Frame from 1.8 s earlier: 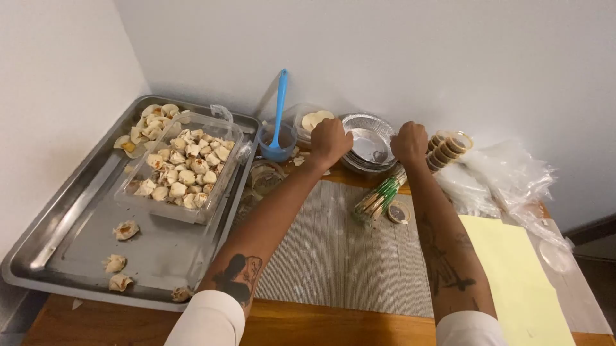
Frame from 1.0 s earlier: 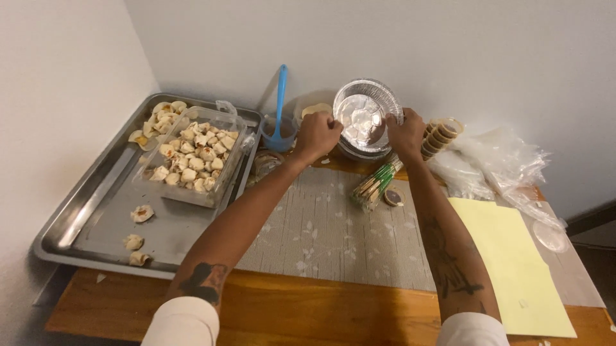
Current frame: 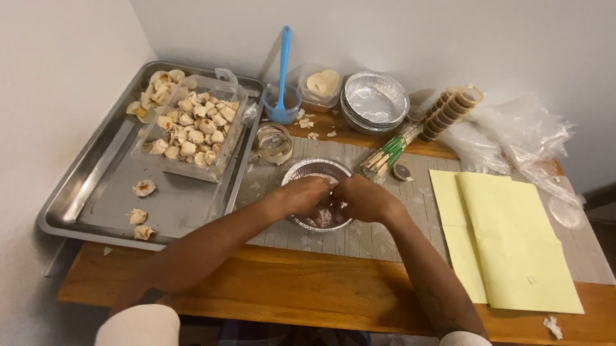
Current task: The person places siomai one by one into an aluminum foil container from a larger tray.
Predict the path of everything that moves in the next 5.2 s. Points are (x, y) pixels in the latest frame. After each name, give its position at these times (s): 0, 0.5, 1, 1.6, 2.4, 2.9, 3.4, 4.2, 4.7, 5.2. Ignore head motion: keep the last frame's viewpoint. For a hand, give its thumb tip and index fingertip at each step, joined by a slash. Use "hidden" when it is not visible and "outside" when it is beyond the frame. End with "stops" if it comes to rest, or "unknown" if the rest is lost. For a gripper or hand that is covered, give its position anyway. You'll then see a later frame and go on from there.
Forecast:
round aluminum foil container: (320, 195) (316, 192) (314, 195) (315, 195) (321, 199) (329, 203) (329, 203) (313, 197) stops
left hand: (318, 221)/(321, 209) (327, 228)/(319, 209) (328, 221)/(320, 209) (329, 219)/(320, 209) (323, 215)/(316, 205) (336, 229)/(325, 221) (330, 226)/(323, 213) (325, 219)/(315, 216) (324, 215)/(324, 215) (326, 221)/(325, 210)
right hand: (335, 218)/(327, 205) (356, 180)/(357, 183) (355, 184)/(355, 183) (350, 176)/(352, 179) (360, 181)/(363, 189) (341, 166)/(342, 163) (358, 179)/(360, 181) (333, 167)/(333, 166) (354, 182)/(363, 196) (361, 194)/(361, 205)

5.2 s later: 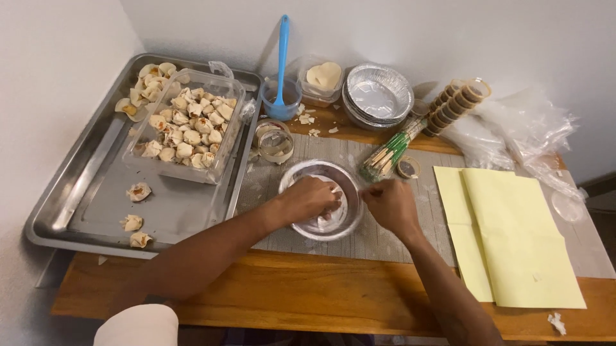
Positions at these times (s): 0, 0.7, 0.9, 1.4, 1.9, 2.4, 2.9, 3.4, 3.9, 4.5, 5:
left hand: (330, 222)/(329, 210) (330, 220)/(328, 218) (329, 223)/(330, 220) (328, 222)/(336, 214) (325, 219)/(319, 216) (324, 219)/(328, 215) (322, 220)/(332, 212) (335, 227)/(323, 221) (330, 230)/(329, 224) (335, 224)/(334, 209) (316, 224)/(326, 214)
right hand: (367, 195)/(367, 206) (348, 170)/(349, 175) (359, 183)/(363, 192) (367, 206)/(369, 213) (344, 168)/(345, 169) (355, 176)/(366, 190) (363, 209)/(363, 215) (346, 172)/(347, 170) (361, 191)/(371, 198) (371, 206)/(371, 211) (344, 166)/(342, 164)

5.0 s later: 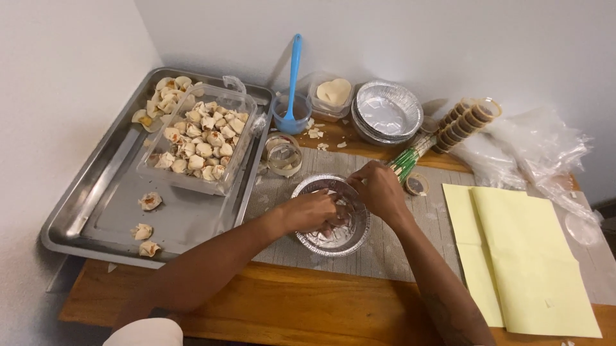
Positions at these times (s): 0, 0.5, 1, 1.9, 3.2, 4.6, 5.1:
round aluminum foil container: (330, 214) (330, 212) (330, 217) (330, 217) (338, 224) (313, 208) (313, 208)
siomai dumpling: hidden hidden hidden hidden hidden (205, 136) (255, 164)
left hand: (322, 238)/(333, 228) (327, 235)/(340, 224) (327, 237)/(341, 227) (328, 239)/(344, 223) (322, 169)/(327, 170) (331, 288)/(310, 293) (324, 276)/(305, 286)
right hand: (352, 181)/(350, 179) (362, 192)/(366, 197) (373, 208)/(372, 213) (372, 235)/(372, 242) (331, 250)/(314, 226) (218, 137)/(205, 137) (246, 175)/(244, 163)

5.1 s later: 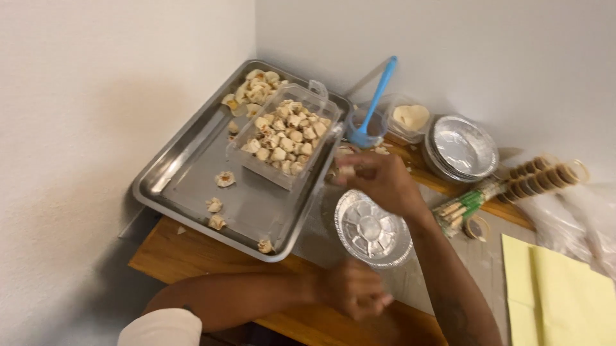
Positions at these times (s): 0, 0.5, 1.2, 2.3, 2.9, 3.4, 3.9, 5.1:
round aluminum foil container: (373, 228) (373, 228) (373, 228) (388, 242) stops
siomai dumpling: (345, 171) (386, 216) (379, 216) (380, 219) hidden hidden (374, 216) (374, 216)
left hand: (387, 295)/(364, 299) (379, 219)/(380, 223) (380, 219)/(377, 212) (355, 224)/(364, 201) (355, 225)/(364, 207) (355, 224)/(364, 208) (351, 218)/(352, 202) (357, 225)/(359, 204)
right hand: (336, 179)/(336, 167) (387, 226)/(385, 207) (386, 227)/(381, 214) (383, 226)/(378, 218) (374, 225)/(367, 216) (374, 226)/(368, 218) (317, 167)/(316, 152) (365, 211)/(366, 183)

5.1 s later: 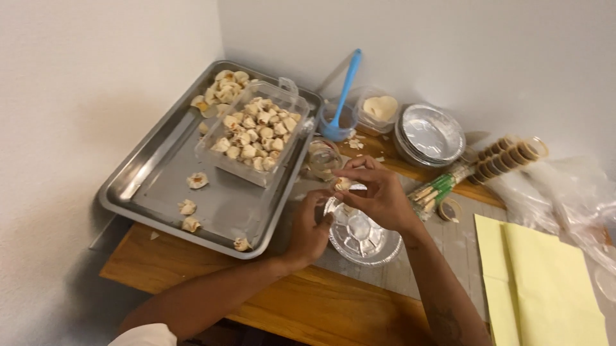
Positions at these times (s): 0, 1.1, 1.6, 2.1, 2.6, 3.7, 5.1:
siomai dumpling: (342, 184) (362, 201) (365, 203) (373, 196) (375, 203) (366, 209) (367, 208)
left hand: (333, 215)/(333, 193) (351, 217)/(361, 204) (343, 225)/(363, 206) (333, 219)/(353, 198) (334, 219)/(353, 203) (331, 224)/(348, 200) (327, 217)/(337, 192)
right hand: (335, 198)/(334, 171) (355, 215)/(352, 193) (358, 210)/(353, 194) (371, 198)/(369, 190) (372, 208)/(365, 195) (367, 216)/(362, 203) (246, 161)/(249, 144)

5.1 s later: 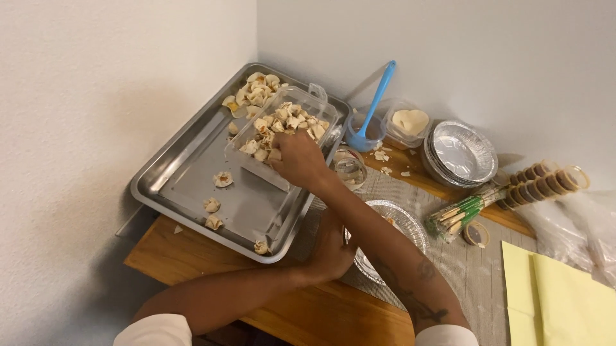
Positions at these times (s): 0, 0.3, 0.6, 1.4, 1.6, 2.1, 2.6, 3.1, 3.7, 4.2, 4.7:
siomai dumpling: (275, 155) (295, 160) (384, 202) (413, 228) (413, 231) (393, 232) (390, 233) (414, 227) (402, 229) stops
left hand: (350, 230)/(363, 206) (353, 233)/(358, 202) (357, 236)/(367, 215) (357, 233)/(372, 218) (361, 236)/(377, 224) (387, 241)/(391, 228) (384, 237)/(386, 225) (371, 226)/(376, 217) (355, 233)/(366, 204) stops
right hand: (272, 165)/(276, 148) (292, 170)/(286, 150) (372, 214)/(376, 188) (410, 234)/(401, 221) (408, 237)/(399, 226) (390, 241)/(386, 222) (386, 243)/(387, 227) (411, 234)/(406, 222) (402, 238)/(400, 218) (407, 238)/(401, 207) (398, 242)/(397, 203)

